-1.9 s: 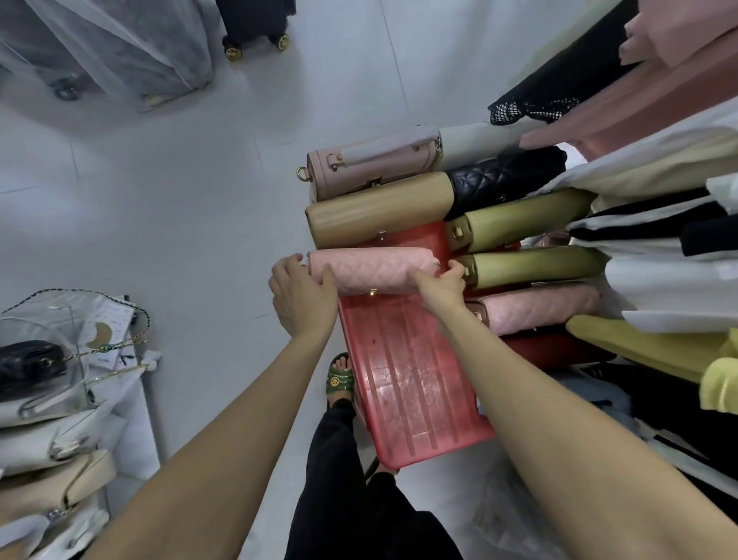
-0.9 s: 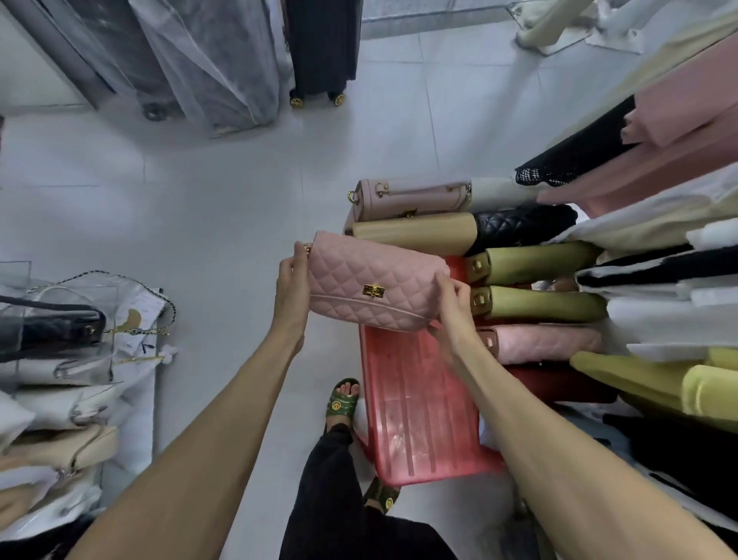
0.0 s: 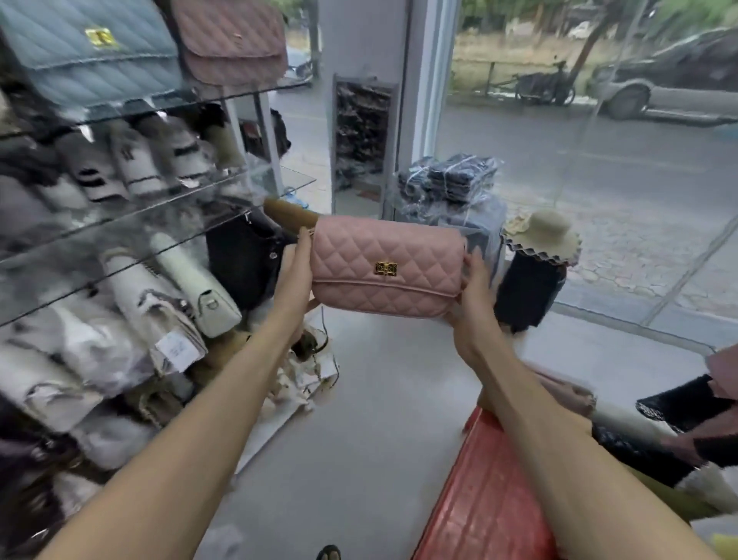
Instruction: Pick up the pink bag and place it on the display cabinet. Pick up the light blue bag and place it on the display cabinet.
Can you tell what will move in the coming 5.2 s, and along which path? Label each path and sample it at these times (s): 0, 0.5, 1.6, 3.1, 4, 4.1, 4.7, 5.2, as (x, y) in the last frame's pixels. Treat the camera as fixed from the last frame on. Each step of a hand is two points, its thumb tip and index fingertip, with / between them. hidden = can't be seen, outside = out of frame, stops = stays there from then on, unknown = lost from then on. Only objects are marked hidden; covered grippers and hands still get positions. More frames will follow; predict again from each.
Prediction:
pink quilted bag with gold clasp: (387, 268) (76, 228) hidden hidden hidden hidden hidden hidden
left hand: (307, 229)/(324, 243) outside unknown
right hand: (473, 246)/(448, 253) (225, 182)/(227, 190) unknown

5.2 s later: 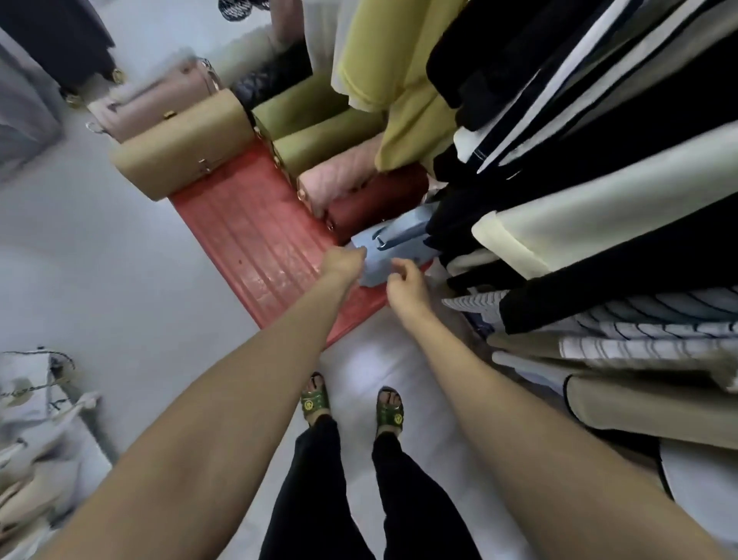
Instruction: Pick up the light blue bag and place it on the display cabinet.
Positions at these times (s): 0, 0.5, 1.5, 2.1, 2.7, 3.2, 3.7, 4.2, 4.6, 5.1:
light blue top-handle bag: (394, 245) (385, 245) (237, 283) (166, 262) outside hidden hidden hidden hidden hidden
left hand: (363, 252)/(360, 261) (347, 259)/(349, 265) (200, 289)/(203, 302) (89, 255)/(135, 256) outside unknown
right hand: (395, 279)/(389, 264) (372, 282)/(374, 261) (285, 278)/(292, 274) (235, 227)/(244, 237) outside unknown

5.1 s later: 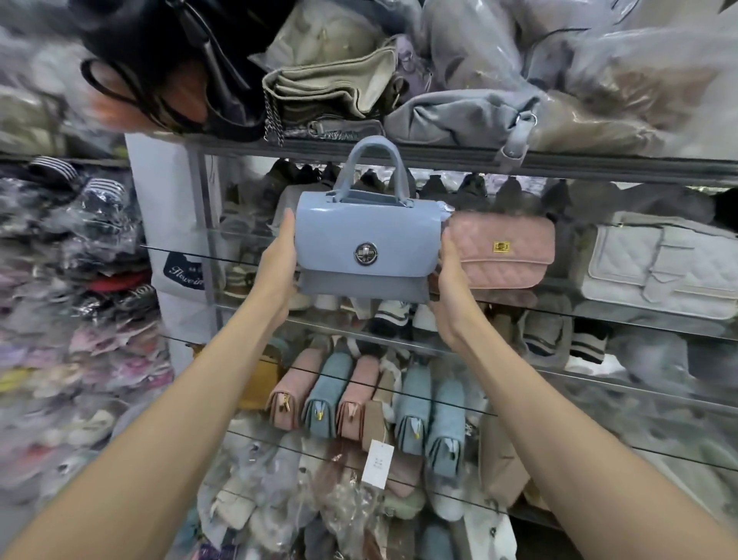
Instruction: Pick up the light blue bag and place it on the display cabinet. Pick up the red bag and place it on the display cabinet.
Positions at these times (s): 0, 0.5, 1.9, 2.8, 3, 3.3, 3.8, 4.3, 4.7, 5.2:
light blue top-handle bag: (368, 246) (344, 223) (347, 227) hidden hidden hidden hidden hidden hidden hidden
left hand: (287, 209)/(317, 223) (292, 191)/(313, 202) (489, 247)/(486, 265) unknown
right hand: (440, 227)/(417, 230) (410, 203)/(394, 213) (602, 289)/(582, 294) unknown

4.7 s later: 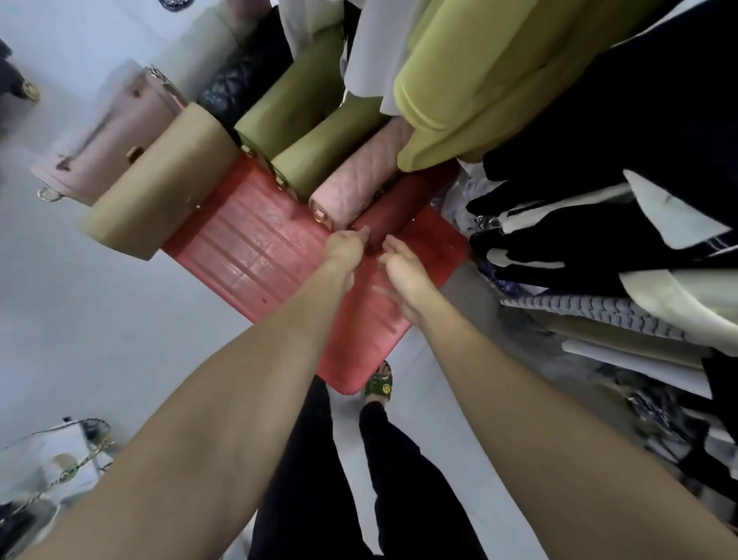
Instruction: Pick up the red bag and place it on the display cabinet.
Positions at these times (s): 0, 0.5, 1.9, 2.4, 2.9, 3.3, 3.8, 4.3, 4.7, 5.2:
red flap bag: (400, 204) (343, 256) (227, 275) outside hidden hidden hidden hidden hidden hidden
left hand: (368, 230)/(369, 240) (287, 287)/(288, 293) (93, 256)/(149, 258) outside unknown
right hand: (381, 262)/(386, 238) (332, 291)/(341, 269) (272, 232)/(295, 238) outside/(73, 234) unknown

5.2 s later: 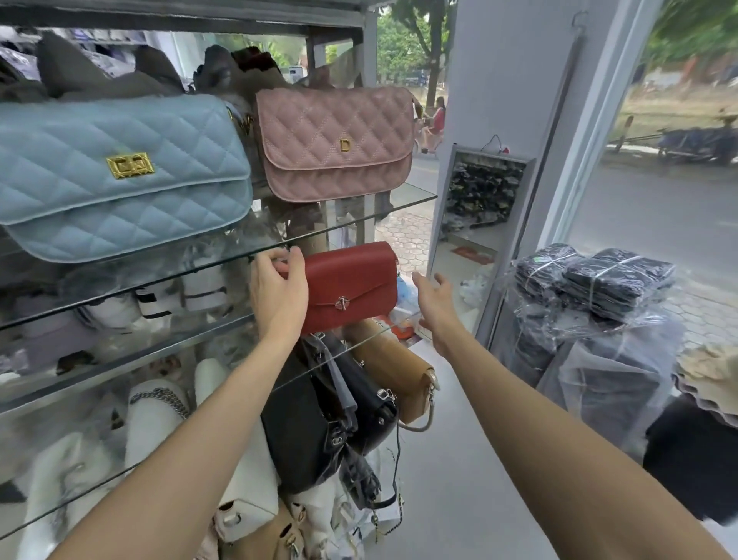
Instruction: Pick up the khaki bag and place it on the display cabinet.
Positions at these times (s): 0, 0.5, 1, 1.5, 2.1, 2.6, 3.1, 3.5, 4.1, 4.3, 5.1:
red flap bag: (344, 288) (329, 296) stops
khaki clutch bag: outside outside outside outside outside outside outside outside (336, 494) (322, 478) (79, 387)
left hand: (290, 247)/(288, 256) (514, 358)/(513, 374) outside outside outside outside (539, 544)/outside (434, 435)/(441, 431) (253, 371)/(291, 371) (243, 356)/(287, 352) (6, 333)/(48, 320)
right hand: (416, 273)/(434, 274) (608, 426)/(596, 425) outside outside outside outside outside (657, 547)/(623, 533) (541, 357)/(506, 351) (535, 326)/(497, 330) (268, 290)/(271, 294)

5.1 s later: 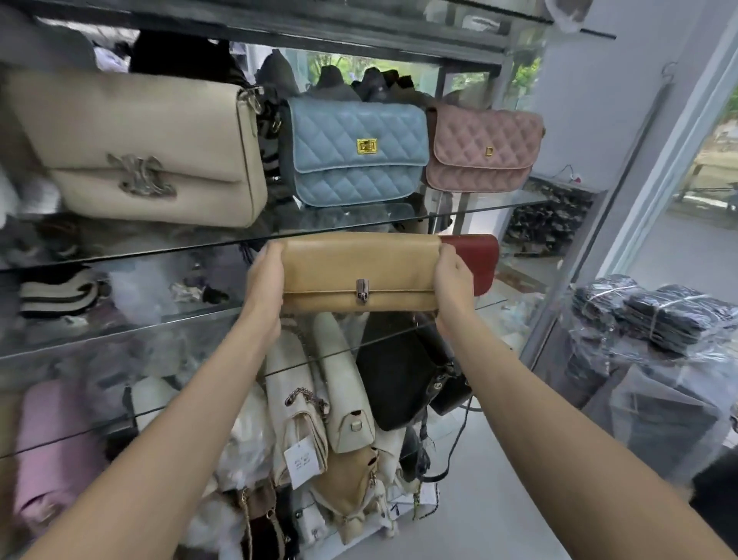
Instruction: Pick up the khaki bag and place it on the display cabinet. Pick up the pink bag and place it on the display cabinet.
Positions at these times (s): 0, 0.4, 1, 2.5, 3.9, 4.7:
khaki clutch bag: (360, 272) (329, 287) (340, 291) hidden hidden hidden
dusty pink top-handle bag: hidden hidden hidden outside outside (718, 491)
left hand: (280, 243)/(291, 243) (261, 270)/(260, 261) (282, 278)/(268, 272) outside outside (665, 405)/(674, 430)
right hand: (443, 244)/(427, 252) (414, 247)/(396, 271) (430, 270)/(425, 283) outside outside outside

